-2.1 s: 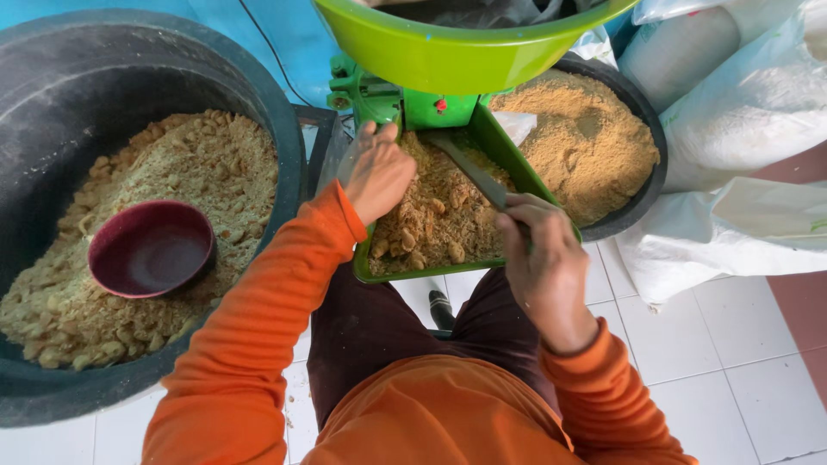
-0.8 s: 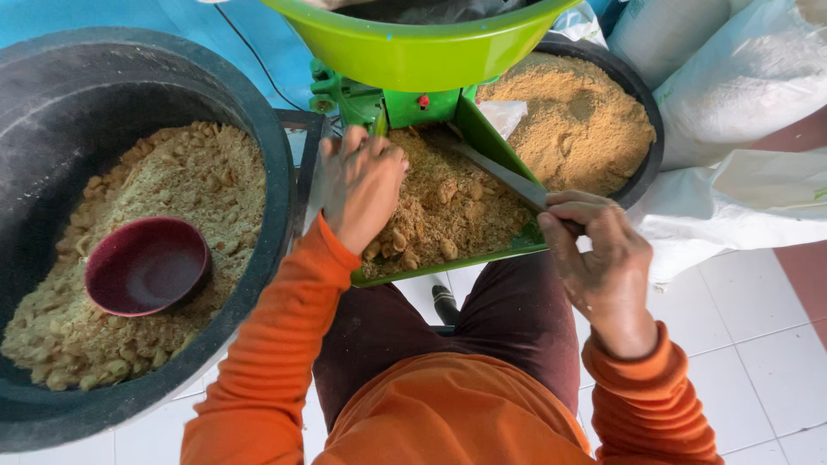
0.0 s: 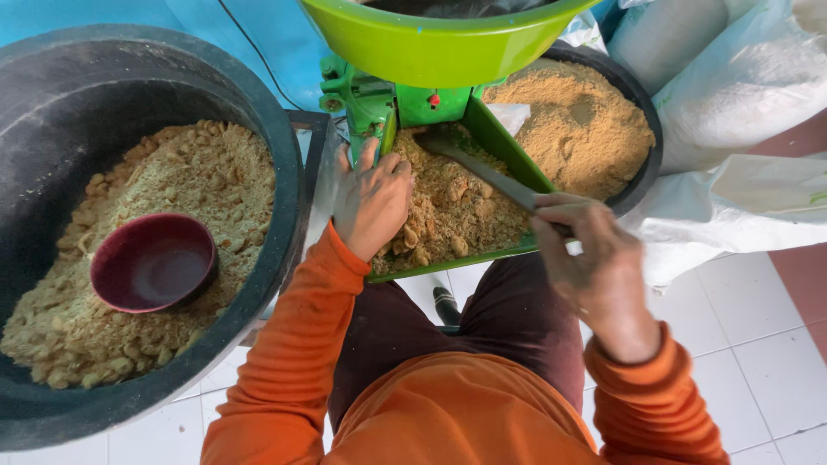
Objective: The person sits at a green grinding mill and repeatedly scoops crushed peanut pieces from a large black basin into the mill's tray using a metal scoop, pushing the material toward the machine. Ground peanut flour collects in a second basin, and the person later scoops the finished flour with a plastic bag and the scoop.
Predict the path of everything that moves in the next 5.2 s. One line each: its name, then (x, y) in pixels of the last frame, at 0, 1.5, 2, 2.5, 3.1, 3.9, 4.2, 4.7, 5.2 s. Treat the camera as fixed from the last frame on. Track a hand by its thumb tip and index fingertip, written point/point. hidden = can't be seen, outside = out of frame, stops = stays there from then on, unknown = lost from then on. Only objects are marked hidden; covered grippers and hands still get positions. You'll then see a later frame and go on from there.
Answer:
long flat dark spatula: (498, 181) (534, 194) (502, 171) (549, 176) (484, 160) (566, 198) (530, 190) (491, 171) (491, 173)
right hand: (537, 222)/(549, 215) (585, 223)/(608, 227) (528, 211)/(542, 206) (618, 211)/(636, 206) (506, 193)/(515, 191) (639, 245)/(658, 243) (580, 232)/(592, 224) (519, 205)/(525, 194) (530, 204)/(541, 199)

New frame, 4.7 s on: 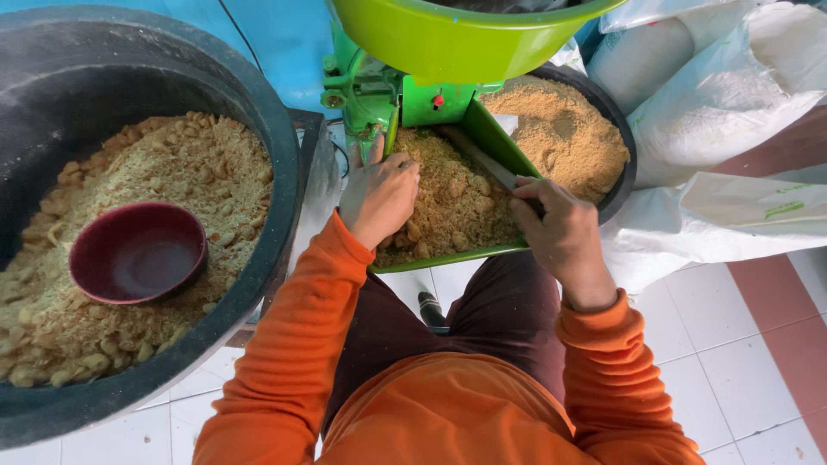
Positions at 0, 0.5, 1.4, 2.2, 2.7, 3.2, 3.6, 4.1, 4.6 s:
long flat dark spatula: (491, 167) (493, 167) (620, 213) (531, 183) (503, 168) (552, 190) (508, 185) (476, 180) (546, 192)
right hand: (517, 200)/(523, 189) (530, 198)/(541, 193) (738, 256)/(741, 255) (581, 211)/(595, 213) (535, 202)/(549, 197) (628, 215)/(641, 222) (549, 223)/(567, 220) (494, 228)/(512, 222) (622, 240)/(636, 236)

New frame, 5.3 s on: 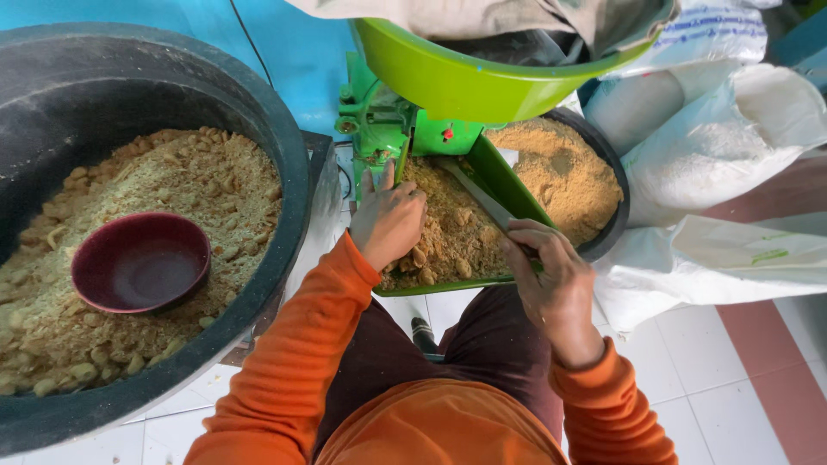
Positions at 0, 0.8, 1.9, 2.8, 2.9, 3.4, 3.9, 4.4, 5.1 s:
long flat dark spatula: (486, 201) (567, 233) (513, 213) (509, 195) (550, 208) (637, 289) (498, 203) (511, 200) (531, 209)
left hand: (420, 212)/(418, 200) (432, 215)/(429, 200) (418, 212)/(410, 208) (425, 212)/(424, 200) (437, 218)/(442, 203) (444, 178)/(441, 167) (434, 233)/(435, 222) stops
right hand: (509, 244)/(520, 238) (655, 268)/(669, 266) (567, 235)/(576, 236) (550, 225)/(559, 221) (624, 250)/(631, 251) (726, 331)/(735, 327) (534, 246)/(546, 242) (557, 248)/(569, 242) (586, 239)/(599, 238)

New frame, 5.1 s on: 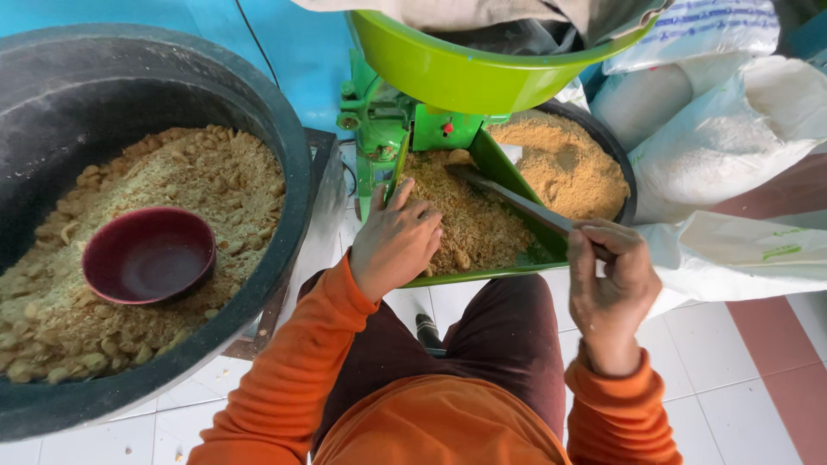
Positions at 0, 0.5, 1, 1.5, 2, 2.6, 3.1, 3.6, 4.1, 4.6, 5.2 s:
long flat dark spatula: (527, 205) (533, 212) (507, 194) (516, 201) (524, 200) (636, 261) (632, 216) (641, 242) (636, 247) (533, 210) (503, 192)
left hand: (437, 232)/(432, 223) (439, 231)/(434, 219) (439, 231)/(438, 216) (440, 232)/(439, 217) (441, 233)/(437, 220) (441, 240)/(442, 229) (489, 273)/(526, 269) (496, 272)/(519, 259) (461, 243)/(461, 220) (417, 204)/(415, 210) (428, 223)/(433, 208)
right hand: (582, 234)/(595, 233) (571, 228)/(591, 231) (540, 225)/(557, 227) (554, 235)/(567, 232) (577, 234)/(592, 226) (692, 283)/(715, 277) (756, 264)/(762, 262) (732, 319)/(751, 316) (718, 321)/(748, 317) (581, 258)/(600, 249) (534, 225)/(543, 221)

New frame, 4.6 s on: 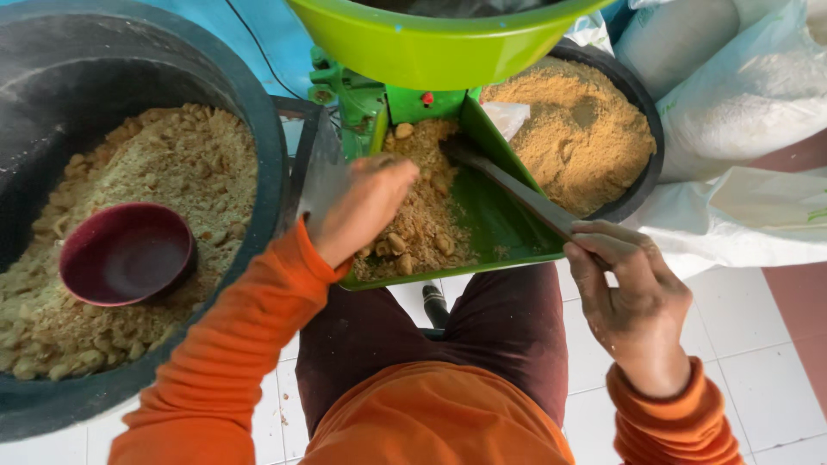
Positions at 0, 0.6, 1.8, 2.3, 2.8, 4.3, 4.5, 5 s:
long flat dark spatula: (523, 192) (488, 173) (459, 174) (531, 239) (506, 200) (467, 189) (463, 179) (543, 197)
left hand: (400, 184)/(400, 190) (415, 203)/(421, 186) (420, 201)/(418, 187) (426, 198)/(427, 179) (429, 195)/(422, 179) (381, 218)/(393, 212) (386, 237)/(394, 209) (408, 155)/(403, 159)
right hand: (578, 247)/(599, 239) (525, 210)/(534, 206) (470, 219)/(478, 214) (609, 300)/(626, 293) (550, 228)/(564, 228) (505, 213)/(516, 207) (478, 234)/(481, 224) (605, 254)/(619, 249)

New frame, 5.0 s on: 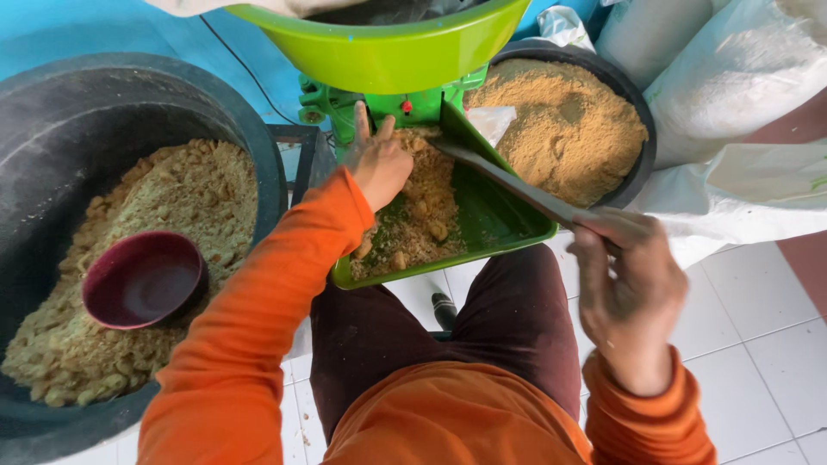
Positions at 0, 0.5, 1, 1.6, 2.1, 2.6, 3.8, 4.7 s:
long flat dark spatula: (517, 186) (485, 183) (480, 186) (502, 186) (475, 179) (484, 174) (472, 161) (582, 233)
left hand: (397, 166)/(393, 171) (361, 231)/(360, 239) (393, 158)/(403, 150) (426, 218)/(422, 199) (435, 226)/(429, 205) (437, 219)/(432, 203) (434, 221)/(430, 199) (437, 226)/(423, 227)
right hand: (581, 232)/(592, 225) (522, 218)/(527, 212) (508, 225)/(512, 218) (562, 214)/(576, 210) (522, 215)/(534, 210) (537, 199)/(553, 196) (517, 158)/(546, 156) (683, 249)/(708, 249)

